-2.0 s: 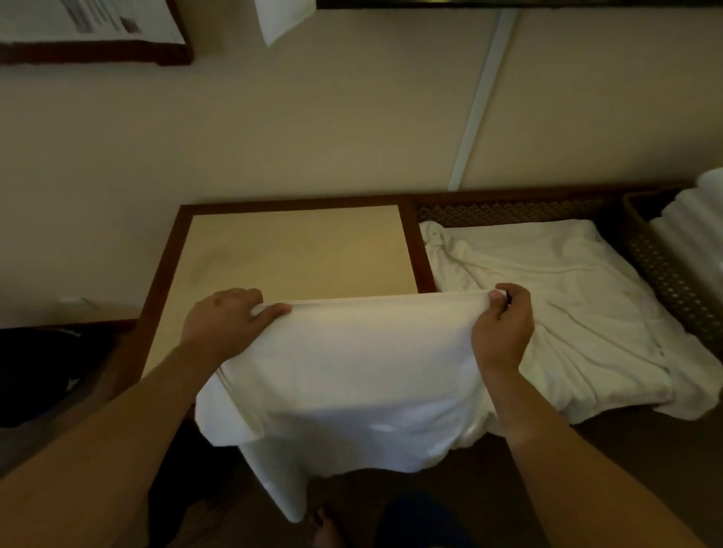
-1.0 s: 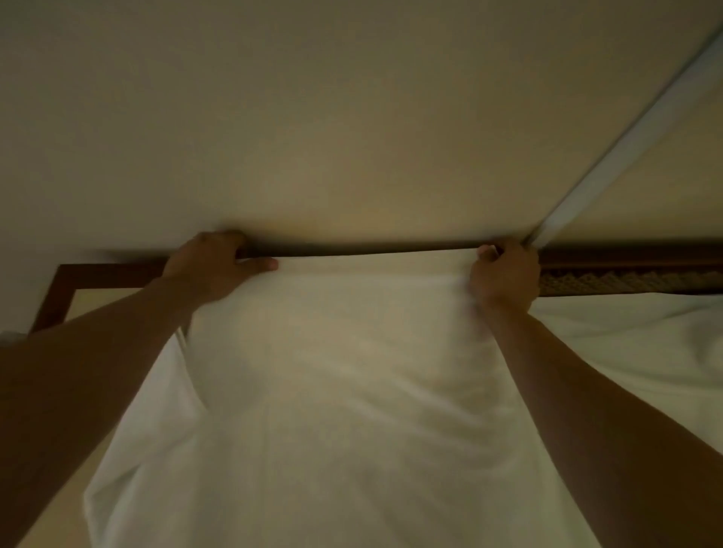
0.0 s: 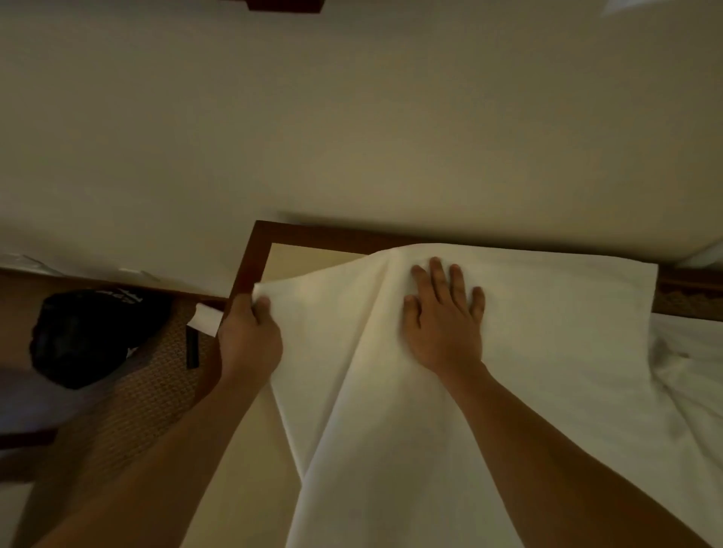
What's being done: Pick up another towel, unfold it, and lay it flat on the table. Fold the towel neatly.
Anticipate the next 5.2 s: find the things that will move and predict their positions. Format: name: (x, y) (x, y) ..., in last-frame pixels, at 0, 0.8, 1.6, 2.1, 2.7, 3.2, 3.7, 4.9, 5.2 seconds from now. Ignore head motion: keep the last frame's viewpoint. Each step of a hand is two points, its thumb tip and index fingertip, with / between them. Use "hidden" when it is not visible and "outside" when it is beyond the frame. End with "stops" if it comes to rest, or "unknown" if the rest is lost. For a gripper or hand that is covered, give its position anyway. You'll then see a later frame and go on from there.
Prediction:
white towel: (452, 429) (429, 440) (430, 463) (426, 508) outside (418, 543) (413, 516) (400, 416) (393, 397)
left hand: (262, 296)/(267, 304) (245, 314)/(245, 311) (206, 409)/(224, 400) (191, 505)/(191, 481) outside outside outside/(192, 495) (312, 254)/(294, 221) (348, 277)/(335, 241)
right hand: (412, 295)/(421, 264) (412, 296)/(422, 268) (316, 433)/(332, 386) (295, 528)/(317, 463) outside/(332, 500) outside/(331, 501) outside/(409, 527) (354, 330)/(373, 296) (520, 303)/(545, 276)

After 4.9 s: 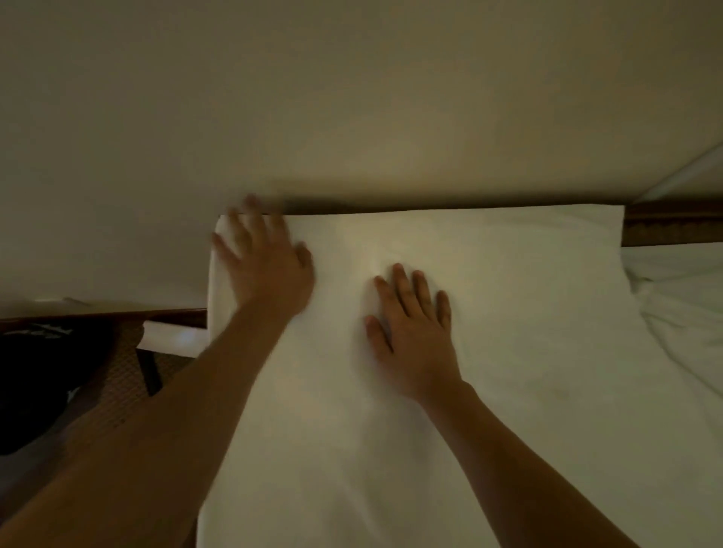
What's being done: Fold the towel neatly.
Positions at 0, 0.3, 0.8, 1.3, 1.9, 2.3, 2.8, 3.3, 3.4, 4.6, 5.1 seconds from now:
white towel: (435, 395) (418, 377) (452, 358) (453, 352) (460, 344) (457, 347) (462, 354) (453, 369) (449, 372) (472, 443) (467, 466)
left hand: (301, 243)/(271, 208) (345, 262)/(321, 225) (448, 242)/(415, 211) (444, 242)/(413, 212) (467, 234)/(436, 205) (527, 249)/(502, 215) (524, 299)/(501, 261) (293, 260)/(260, 231) (352, 278)/(328, 241) (268, 547)/(241, 477) outside/(234, 481)
right hand: (370, 319)/(378, 278) (520, 259)/(537, 228) (622, 208)/(623, 226) (614, 203)/(614, 207) (606, 203)/(610, 200) (606, 201)/(608, 203) (537, 248)/(543, 216) (531, 246)/(540, 217) (527, 253)/(538, 224) outside/(368, 506) outside/(451, 494)

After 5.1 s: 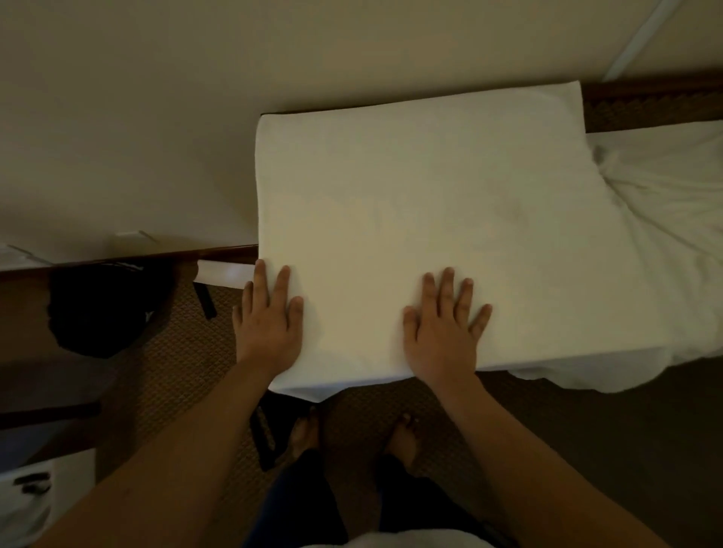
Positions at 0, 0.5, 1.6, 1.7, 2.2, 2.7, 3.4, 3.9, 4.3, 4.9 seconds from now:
white towel: (441, 243) (410, 243) (393, 231) (393, 231) (466, 230) (499, 213) (490, 205) (497, 205) (499, 214) (505, 220)
left hand: (298, 298)/(283, 267) (262, 231)/(254, 222) (227, 137)/(240, 128) (232, 118)/(244, 112) (454, 51)/(450, 38) (467, 105)/(463, 92) (423, 100)/(407, 110) (418, 133)/(394, 130) (424, 129)/(405, 147) (426, 162)/(409, 180)
right hand: (413, 311)/(434, 277) (263, 309)/(299, 281) (243, 228)/(240, 240) (238, 207)/(239, 226) (496, 159)/(489, 195) (582, 145)/(580, 163) (556, 80)/(556, 90) (559, 112)/(571, 116) (570, 117)/(577, 121) (578, 141)/(589, 138)

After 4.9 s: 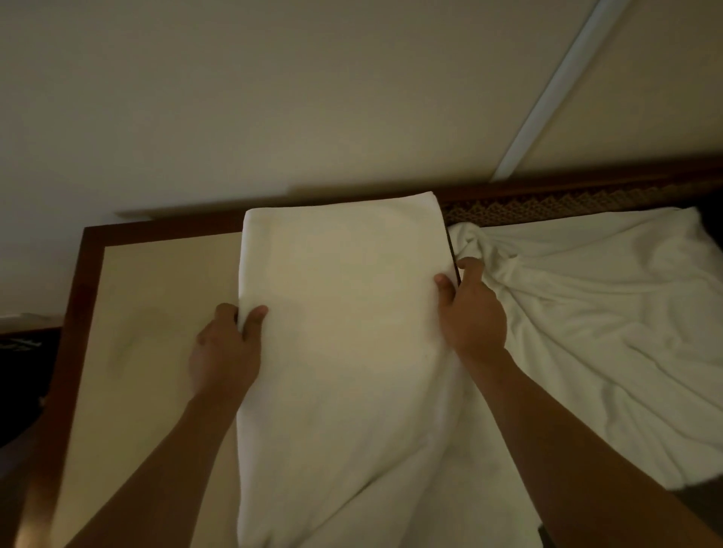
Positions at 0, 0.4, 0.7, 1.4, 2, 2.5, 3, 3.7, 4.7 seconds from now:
white towel: (352, 379) (338, 380) (350, 369) (338, 404) (356, 546) (369, 533) (372, 515) (365, 481) (355, 493)
left hand: (256, 306)/(240, 326) (259, 302)/(237, 279) (281, 275)/(266, 242) (279, 442)/(282, 431) outside outside outside outside outside
right hand: (444, 273)/(462, 264) (411, 267)/(427, 242) (394, 231)/(407, 198) (422, 371)/(434, 340) outside outside outside outside outside

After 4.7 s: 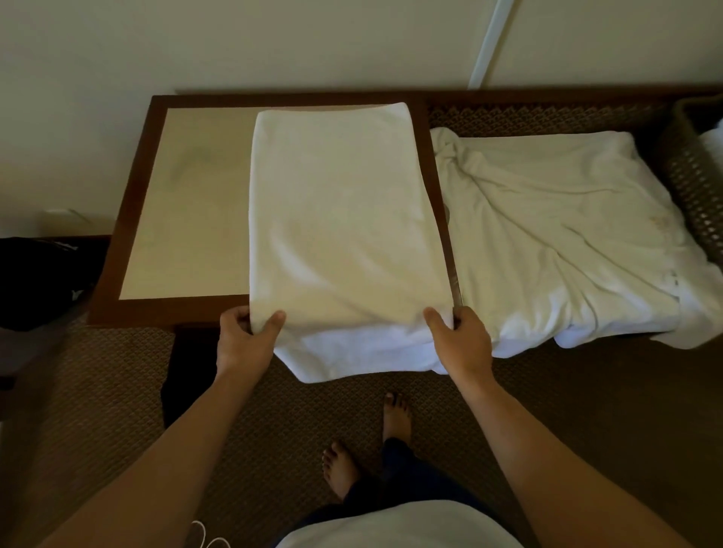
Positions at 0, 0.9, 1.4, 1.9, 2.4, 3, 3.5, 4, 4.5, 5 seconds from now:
white towel: (342, 243) (336, 243) (337, 226) (338, 228) (342, 226) (339, 223) (342, 225) (335, 191) (333, 202) (330, 206)
left hand: (276, 312)/(247, 309) (257, 277)/(242, 277) (260, 251)/(246, 261) (257, 225)/(251, 241) (251, 224)/(238, 225) (287, 230)/(264, 207) (295, 179)/(277, 160) (287, 110)/(270, 93) (258, 82)/(256, 80) (246, 240)/(238, 220)
right hand: (433, 309)/(438, 321) (423, 272)/(433, 288) (419, 242)/(430, 256) (421, 220)/(430, 234) (444, 224)/(450, 217) (411, 234)/(426, 208) (387, 175)/(404, 151) (375, 102)/(389, 88) (396, 69)/(400, 79) (407, 224)/(419, 203)

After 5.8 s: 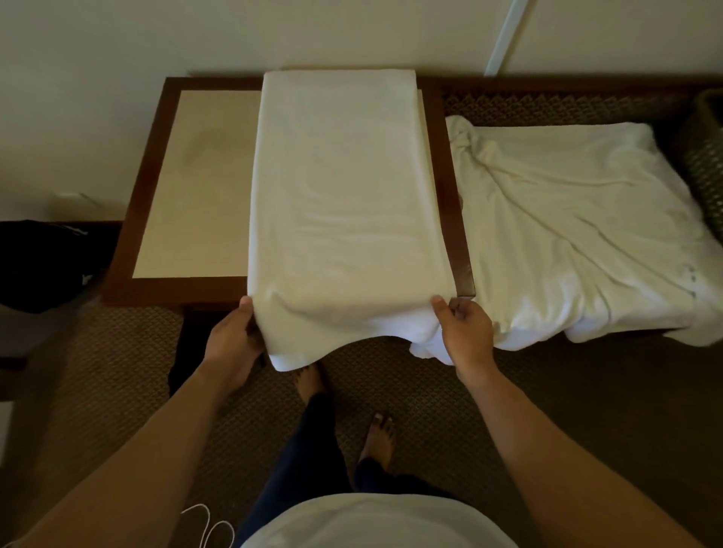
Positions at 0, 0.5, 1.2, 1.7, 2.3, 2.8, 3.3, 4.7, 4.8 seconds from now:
white towel: (345, 215) (346, 213) (346, 213) (344, 206) (344, 223) (346, 234) (343, 225) (340, 166) (339, 167)
left hand: (248, 300)/(266, 298) (256, 303)/(256, 306) (244, 293)/(253, 304) (246, 300)/(248, 305) (267, 337)/(264, 333) (251, 354)/(245, 342) (252, 349)/(249, 340) (267, 175)/(246, 166) (272, 176)/(249, 167)
right hand: (436, 297)/(442, 310) (453, 301)/(451, 302) (450, 304)/(447, 312) (450, 318)/(439, 320) (430, 331)/(429, 317) (439, 342)/(435, 331) (411, 324)/(411, 310) (391, 173)/(428, 174) (393, 178)/(429, 178)

